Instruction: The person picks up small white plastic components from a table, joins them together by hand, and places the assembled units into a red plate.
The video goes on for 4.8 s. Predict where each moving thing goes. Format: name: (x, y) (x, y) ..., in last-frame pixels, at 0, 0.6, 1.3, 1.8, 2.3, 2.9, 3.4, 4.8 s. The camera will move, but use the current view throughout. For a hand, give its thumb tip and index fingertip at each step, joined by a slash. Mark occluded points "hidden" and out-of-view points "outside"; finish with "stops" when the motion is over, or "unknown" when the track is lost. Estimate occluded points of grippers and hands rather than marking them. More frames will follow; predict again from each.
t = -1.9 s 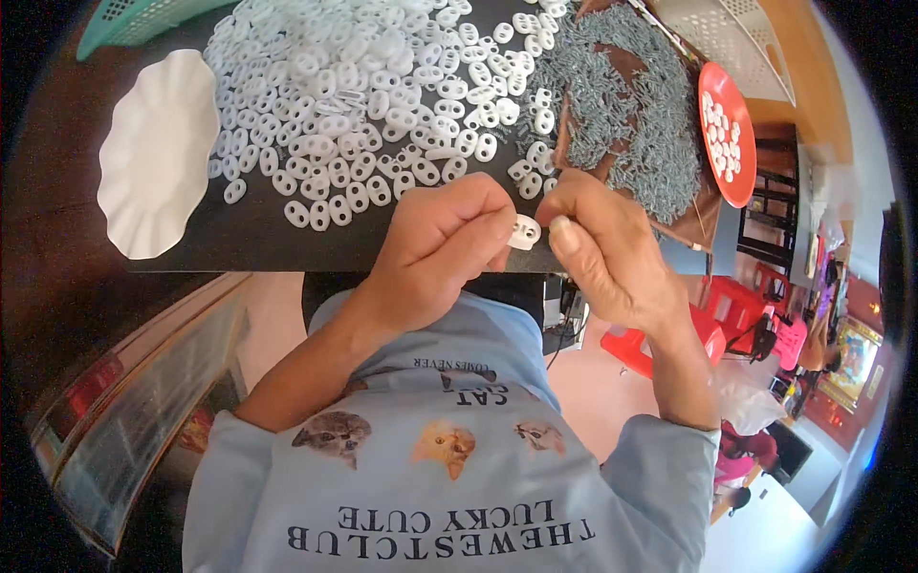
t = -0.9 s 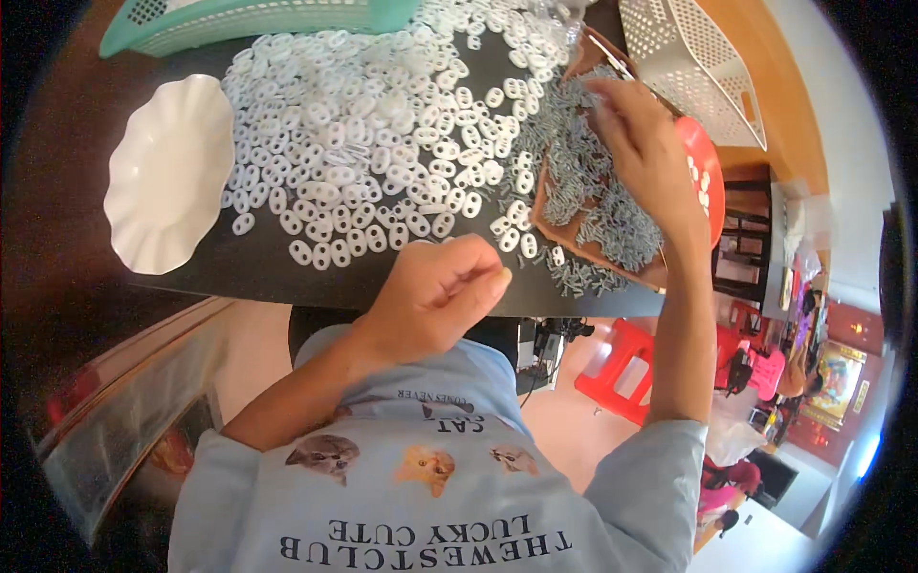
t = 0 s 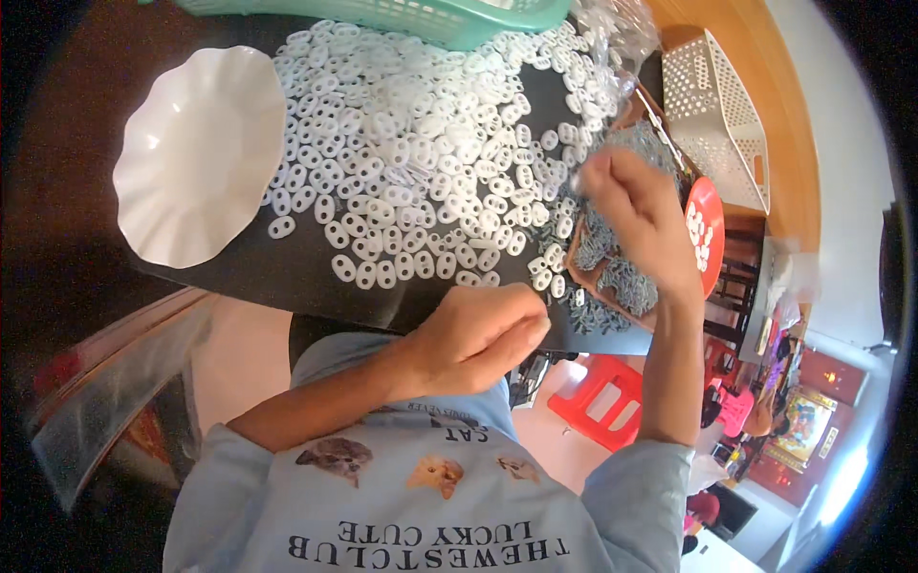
small white plastic insert: (577, 182) (570, 258) (555, 349) (546, 327) (547, 331) (547, 331) (547, 332) (553, 301)
left hand: (538, 328)/(530, 331) (553, 340)/(551, 340) (547, 343)/(542, 345) (533, 321)/(526, 331) (535, 327)/(530, 332) (536, 329)/(530, 332) (537, 329)/(530, 335) (540, 299)/(540, 307)
right hand: (593, 176)/(593, 185) (564, 335)/(561, 351) (588, 337)/(591, 323) (636, 166)/(639, 157) (649, 222)/(650, 210) (650, 196)/(650, 189) (642, 196)/(644, 193) (629, 251)/(627, 257)

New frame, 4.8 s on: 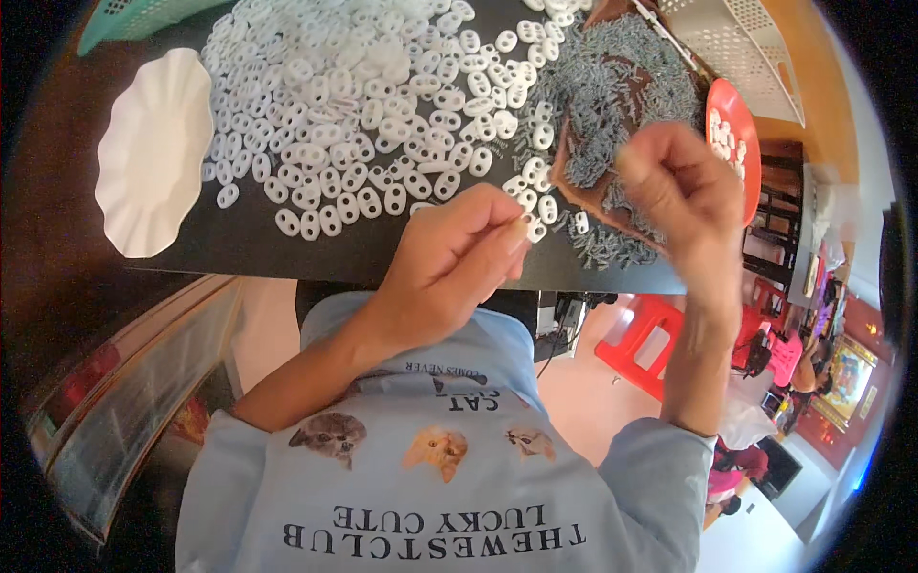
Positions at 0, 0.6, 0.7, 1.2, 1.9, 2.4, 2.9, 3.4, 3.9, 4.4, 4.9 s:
small white plastic insert: (534, 228) (539, 234) (538, 234) (531, 229) (528, 232) (527, 243) (528, 242) (526, 238) (528, 238) (525, 237) (498, 220)
white oval two-hole plastic shell: hidden hidden hidden hidden hidden hidden hidden hidden (483, 32) (483, 61) (513, 198)
left hand: (514, 226)/(520, 238) (520, 230)/(528, 243) (520, 230)/(530, 244) (517, 228)/(523, 243) (512, 231)/(513, 247) (516, 243)/(513, 246) (513, 242)/(512, 245) (513, 237)/(505, 244) (511, 239)/(510, 242) (502, 237)/(508, 241) (468, 219)/(497, 227)
right hand: (623, 151)/(627, 162) (556, 207)/(560, 214) (553, 207)/(559, 216) (544, 207)/(546, 225) (494, 70)/(483, 40) (538, 11)/outside (526, 5)/(519, 0) (516, 34)/(508, 22) (494, 28)/(494, 17) (494, 58)/(492, 55) (525, 209)/(523, 207)

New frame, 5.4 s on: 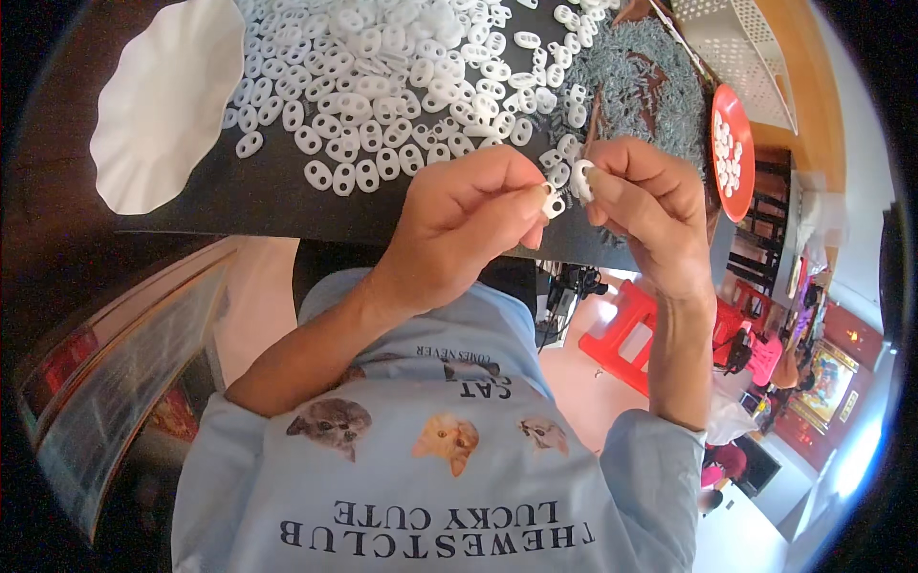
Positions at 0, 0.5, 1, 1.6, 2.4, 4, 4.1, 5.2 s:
small white plastic insert: (552, 203) (556, 215) (560, 214) (565, 229) hidden hidden hidden hidden
white oval two-hole plastic shell: (581, 179) (581, 192) (566, 199) (573, 222) (565, 230) (672, 200) (702, 189) hidden
left hand: (527, 190)/(542, 204) (539, 207)/(545, 222) (542, 207)/(547, 224) (555, 200)/(553, 223) (559, 211)/(548, 238) (552, 225)/(529, 244) (549, 228)/(525, 246) (556, 230)/(534, 239)
right hand: (592, 176)/(585, 186) (593, 188)/(588, 197) (577, 195)/(579, 210) (555, 238)/(593, 219) (538, 250)/(579, 219) (689, 202)/(675, 202) (713, 193)/(696, 193) outside

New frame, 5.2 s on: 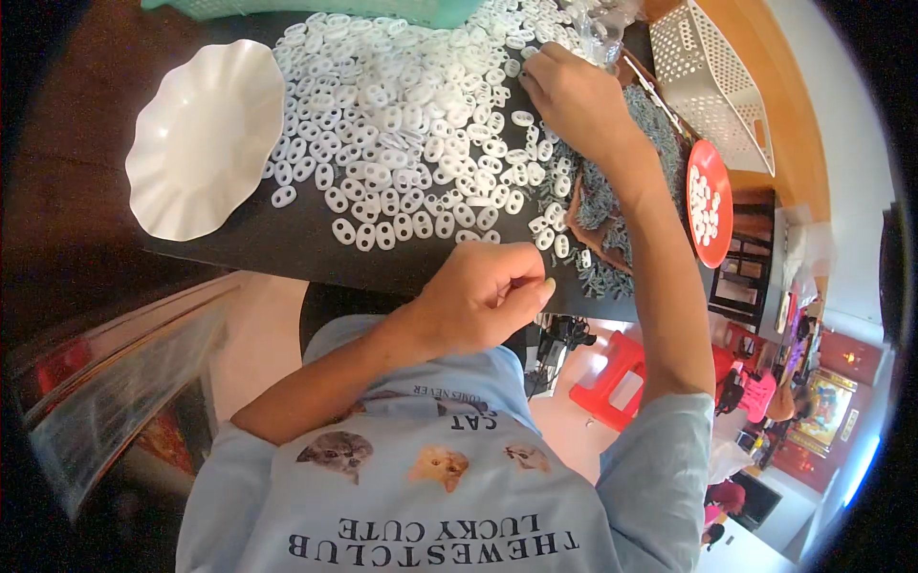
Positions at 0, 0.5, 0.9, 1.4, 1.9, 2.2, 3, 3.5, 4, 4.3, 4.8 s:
small white plastic insert: (529, 54) (558, 186) (559, 303) (549, 326) (541, 276) (545, 283) (545, 284) (548, 282) (539, 262) (544, 259) (561, 257)
left hand: (543, 286)/(525, 294) (549, 295)/(542, 276) (549, 309)/(544, 296) (543, 325)/(537, 335) (536, 270)/(530, 289) (541, 281)/(529, 299) (541, 280)/(526, 298) (542, 276)/(530, 299) (531, 248)/(553, 257) (539, 250)/(555, 257) (555, 252)/(555, 266)
right hand: (532, 76)/(541, 73) (570, 183)/(575, 196) (566, 287)/(556, 303) (581, 320)/(581, 312) (637, 187)/(626, 160) (654, 193)/(646, 174) (639, 158)/(640, 150) (640, 165)/(645, 162) (577, 261)/(580, 245) (576, 259)/(577, 245) (586, 248)/(586, 248)

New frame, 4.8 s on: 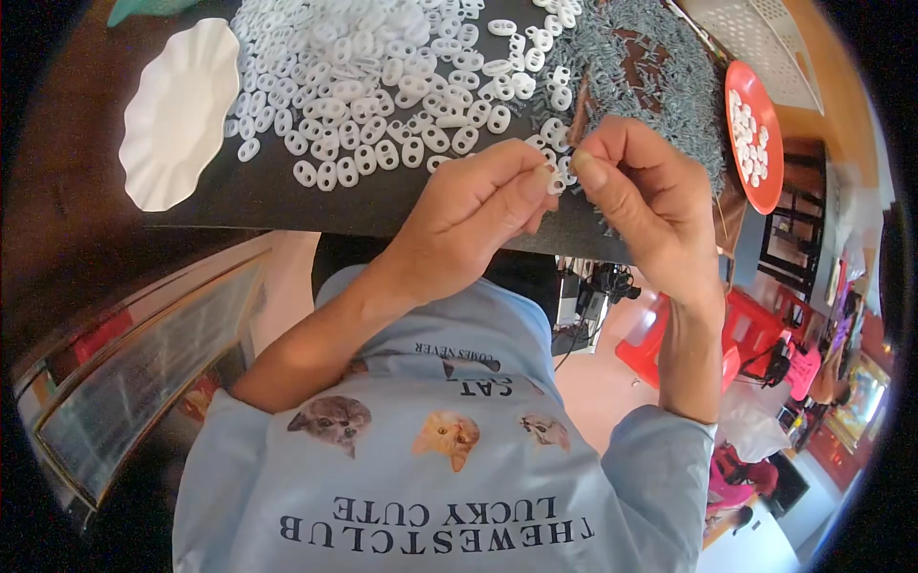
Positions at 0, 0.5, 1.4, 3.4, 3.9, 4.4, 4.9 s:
small white plastic insert: (554, 179) (555, 184) (552, 188) (551, 193) (549, 192) (546, 188) (515, 185)
left hand: (542, 171)/(551, 192) (547, 179)/(553, 202) (539, 181)/(541, 215) (534, 192)/(537, 204) (532, 193)/(533, 202) (526, 189)/(530, 204) (505, 179)/(514, 201)
right hand: (584, 165)/(587, 167) (570, 169)/(578, 175) (603, 133)/(600, 138) (537, 11)/outside (522, 2)/outside (502, 5)/(526, 4) (491, 12)/(499, 0)

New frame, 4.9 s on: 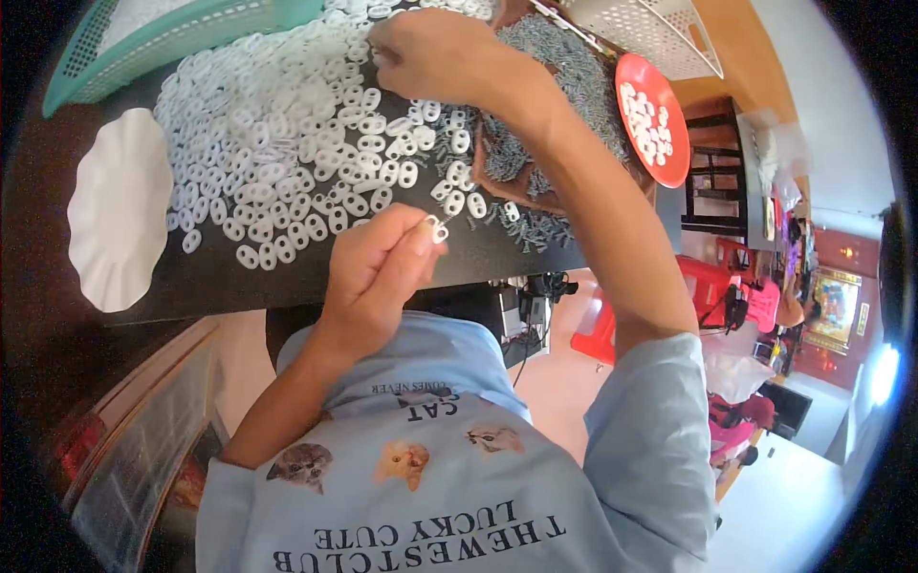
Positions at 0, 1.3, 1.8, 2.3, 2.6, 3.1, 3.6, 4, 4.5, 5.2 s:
white oval two-hole plastic shell: hidden (466, 214) (454, 209) (468, 238) (470, 243) (469, 254) (467, 247) (455, 241) (469, 257) (662, 140)
left hand: (428, 228)/(439, 244) (437, 222)/(455, 245) (429, 217)/(445, 250) (446, 223)/(457, 245) (449, 230)/(453, 256) (451, 239)/(443, 265) (448, 232)/(445, 264) (435, 229)/(424, 269) (447, 245)/(442, 271) (451, 243)/(440, 271)
right hand: (394, 69)/(400, 53) (470, 208)/(480, 216) (451, 226)/(463, 212) (467, 251)/(470, 218) (473, 259)/(472, 223) (474, 264)/(480, 244) (446, 264)/(474, 231) (433, 263)/(459, 237) (485, 245)/(484, 243) (671, 111)/(668, 127)

